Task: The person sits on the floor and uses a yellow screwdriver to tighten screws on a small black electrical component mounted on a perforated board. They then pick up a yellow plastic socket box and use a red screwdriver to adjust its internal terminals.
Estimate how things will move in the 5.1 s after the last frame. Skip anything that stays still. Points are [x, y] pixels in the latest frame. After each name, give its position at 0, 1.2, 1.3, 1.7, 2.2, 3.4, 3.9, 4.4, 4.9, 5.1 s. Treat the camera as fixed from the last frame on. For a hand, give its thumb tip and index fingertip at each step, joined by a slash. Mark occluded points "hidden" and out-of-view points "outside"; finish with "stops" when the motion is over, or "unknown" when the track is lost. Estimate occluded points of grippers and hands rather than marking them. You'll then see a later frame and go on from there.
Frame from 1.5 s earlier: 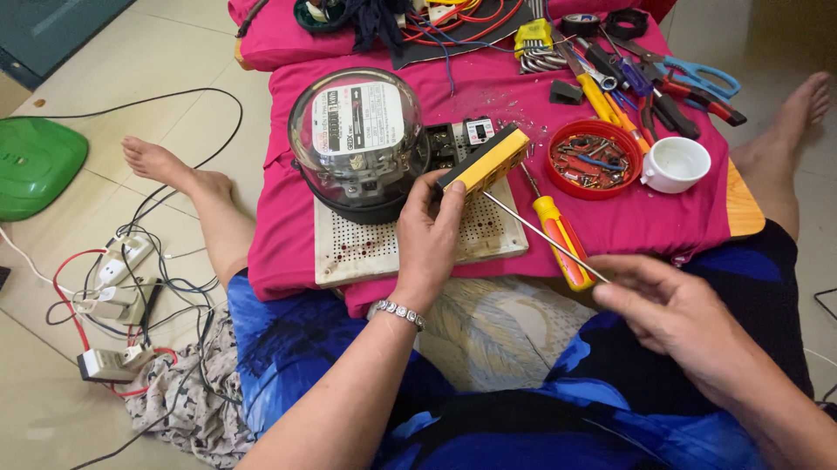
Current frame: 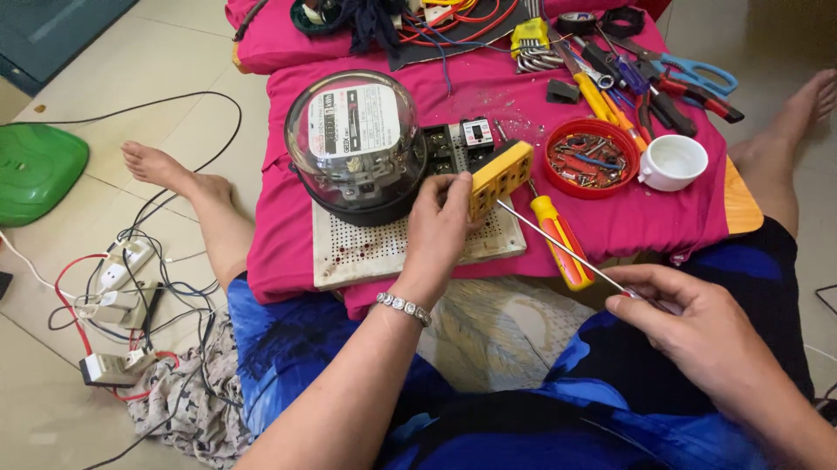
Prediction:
yellow socket cover: [501, 178] [488, 168] [490, 168] [493, 165] [493, 148] [491, 126] [492, 127] [491, 127] [509, 146] [510, 159]
black socket base: [487, 162] [471, 159] [473, 157] [479, 156] [479, 138] [475, 121] [476, 121] [476, 121] [501, 135] [503, 142]
red-handled screwdriver: [615, 283] [600, 277] [603, 277] [608, 275] [601, 268] [592, 247] [594, 249] [599, 241] [598, 254] [602, 255]
left hand: [464, 179]/[465, 183] [470, 186]/[467, 188] [473, 187]/[464, 191] [480, 186]/[467, 189] [475, 176]/[467, 165] [470, 161]/[465, 146] [472, 160]/[466, 147] [474, 164]/[464, 143] [493, 178]/[481, 148] [496, 192]/[482, 153]
right hand: [618, 307]/[605, 281] [604, 303]/[592, 275] [606, 305]/[596, 275] [614, 306]/[608, 276] [609, 298]/[597, 262] [608, 262]/[588, 245] [602, 271]/[593, 247] [603, 271]/[596, 241] [609, 270]/[589, 255] [615, 271]/[596, 262]

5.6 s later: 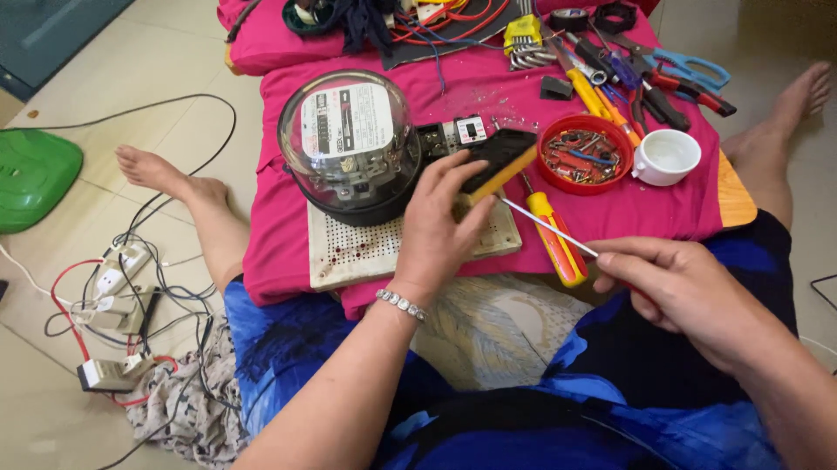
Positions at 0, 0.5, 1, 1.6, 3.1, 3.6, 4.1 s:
yellow socket cover: [504, 175] [484, 139] stops
black socket base: [497, 155] [464, 131] stops
left hand: [491, 205]/[483, 164] [458, 161]/[462, 163] [459, 163]/[460, 159] [471, 179]/[459, 156] [469, 177]/[447, 149] [469, 185]/[449, 161] [468, 183]/[447, 157]
right hand: [613, 263]/[591, 261] [621, 267]/[598, 262] [618, 261]/[593, 263] [621, 261]/[597, 264] [618, 274]/[600, 242] stops

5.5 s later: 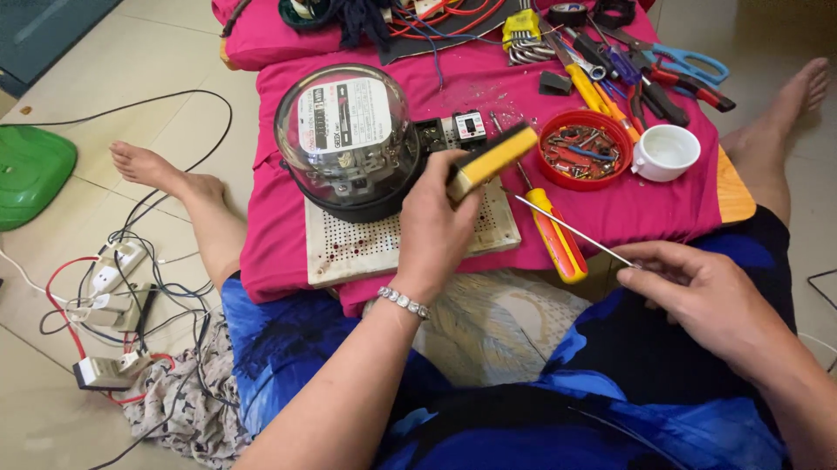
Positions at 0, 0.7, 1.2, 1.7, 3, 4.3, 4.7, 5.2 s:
yellow socket cover: [496, 159] [490, 155] [510, 150] [500, 155] [499, 165] [478, 160] stops
black socket base: [488, 148] [482, 140] [499, 137] [488, 144] [496, 174] [451, 152] [456, 150] [462, 149]
red-handled screwdriver: [621, 260] [610, 251] [542, 180] [528, 178] [622, 137] [594, 241] [600, 246] [601, 260]
left hand: [477, 195]/[465, 157] [473, 194]/[458, 153] [485, 193]/[474, 151] [478, 201]/[470, 157] [471, 187]/[475, 180] [478, 187]/[464, 163] stops
right hand: [629, 280]/[616, 262] [635, 262]/[613, 269] [505, 172]/[514, 177] [492, 179]/[510, 183] [590, 168]/[596, 172] [599, 267]/[588, 241] [619, 266]/[603, 252] [618, 256]/[596, 272]

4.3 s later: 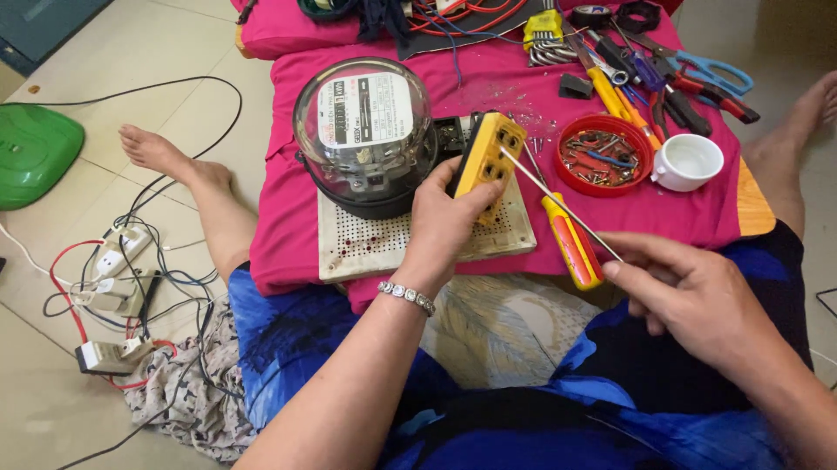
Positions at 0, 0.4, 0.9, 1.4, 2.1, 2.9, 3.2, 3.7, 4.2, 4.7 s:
yellow socket cover: [493, 163] [495, 162] [496, 161] [492, 158] [494, 147] [492, 144] [492, 144] [490, 146] [491, 148] [527, 138]
black socket base: [467, 154] [472, 153] [478, 151] [475, 149] [477, 138] [476, 133] [475, 134] [476, 134] [477, 137] [515, 128]
red-handled screwdriver: [608, 249] [613, 254] [614, 269] [619, 258] [623, 248] [616, 249] [606, 258] [621, 241] [621, 248] [626, 236]
left hand: [493, 191]/[478, 165] [496, 190]/[476, 159] [495, 194]/[479, 160] [489, 188]/[475, 156] [490, 180]/[476, 145] [487, 176]/[473, 144] [486, 176]/[470, 143] [486, 176]/[471, 144] [487, 180]/[472, 146] [519, 170]/[507, 132]
right hand: [612, 276]/[601, 249] [632, 275]/[616, 260] [633, 266]/[609, 280] [610, 287]/[608, 247] [662, 247]/[627, 254] [633, 249]/[600, 271] [618, 270]/[597, 254] [645, 256]/[626, 261] [618, 270]/[618, 253] [639, 243]/[612, 264]

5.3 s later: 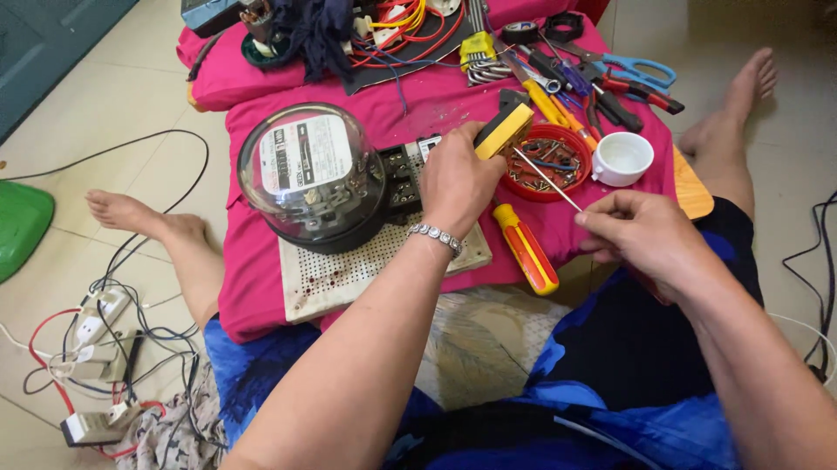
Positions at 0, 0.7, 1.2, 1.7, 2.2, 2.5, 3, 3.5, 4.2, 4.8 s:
yellow socket cover: [505, 132] [510, 133] [515, 136] [515, 137] [515, 137] [512, 133] [532, 140] [530, 138] stops
black socket base: [496, 123] [501, 123] [506, 127] [506, 128] [507, 128] [502, 125] [527, 126] [522, 126] stops
red-handled screwdriver: [590, 219] [592, 222] [592, 226] [588, 225] [590, 217] [595, 214] [571, 205] [568, 196] [570, 195] [572, 190]
left hand: [492, 163]/[485, 135] [497, 165]/[495, 134] [502, 169]/[497, 136] [500, 170]/[494, 136] [502, 171]/[495, 135] [499, 167]/[493, 133] [515, 169]/[517, 130] [517, 173]/[510, 134] stops
right hand: [584, 221]/[584, 225] [571, 210]/[578, 207] [569, 201]/[564, 203] [562, 200]/[563, 196] [560, 197]/[568, 188] [574, 191]/[571, 185] [533, 149]/[554, 156] [532, 152]/[549, 150] [530, 152]/[544, 160] [529, 157]/[536, 157]

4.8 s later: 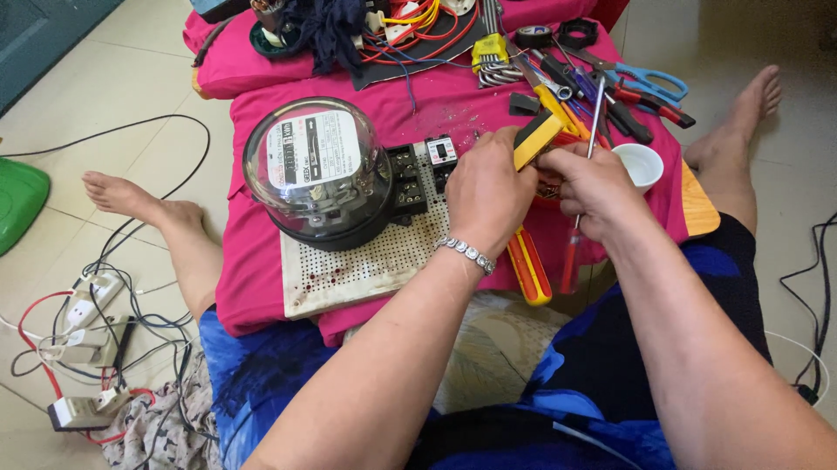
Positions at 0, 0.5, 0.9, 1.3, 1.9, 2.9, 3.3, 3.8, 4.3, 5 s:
yellow socket cover: [538, 142] [506, 136] [468, 187] [467, 189] [470, 189] [458, 194] [496, 174] [531, 155] [501, 148] [501, 148]
black socket base: [531, 129] [490, 126] [442, 176] [441, 174] [450, 178] [434, 167] [453, 206] [455, 215] [451, 222] [456, 224]
red-handled screwdriver: [582, 196] [592, 203] [606, 200] [534, 214] [529, 223] [494, 211] [532, 198] [567, 159] [561, 159] [559, 152]
left hand: [524, 172]/[518, 136] [507, 162]/[491, 140] [473, 195]/[450, 177] [436, 184]/[443, 179] [441, 193]/[447, 179] [418, 166]/[452, 176] [403, 169]/[454, 185] [421, 177]/[459, 193] [428, 194]/[454, 198] [430, 210]/[447, 197]
right hand: [540, 161]/[547, 161] [558, 171]/[560, 173] [581, 130]/[564, 160] [461, 175]/[484, 191] [452, 201]/[479, 189] [440, 175]/[464, 177] [478, 141]/[487, 174] [510, 127]/[545, 137] [534, 106]/[543, 121] [551, 124]/[532, 109]

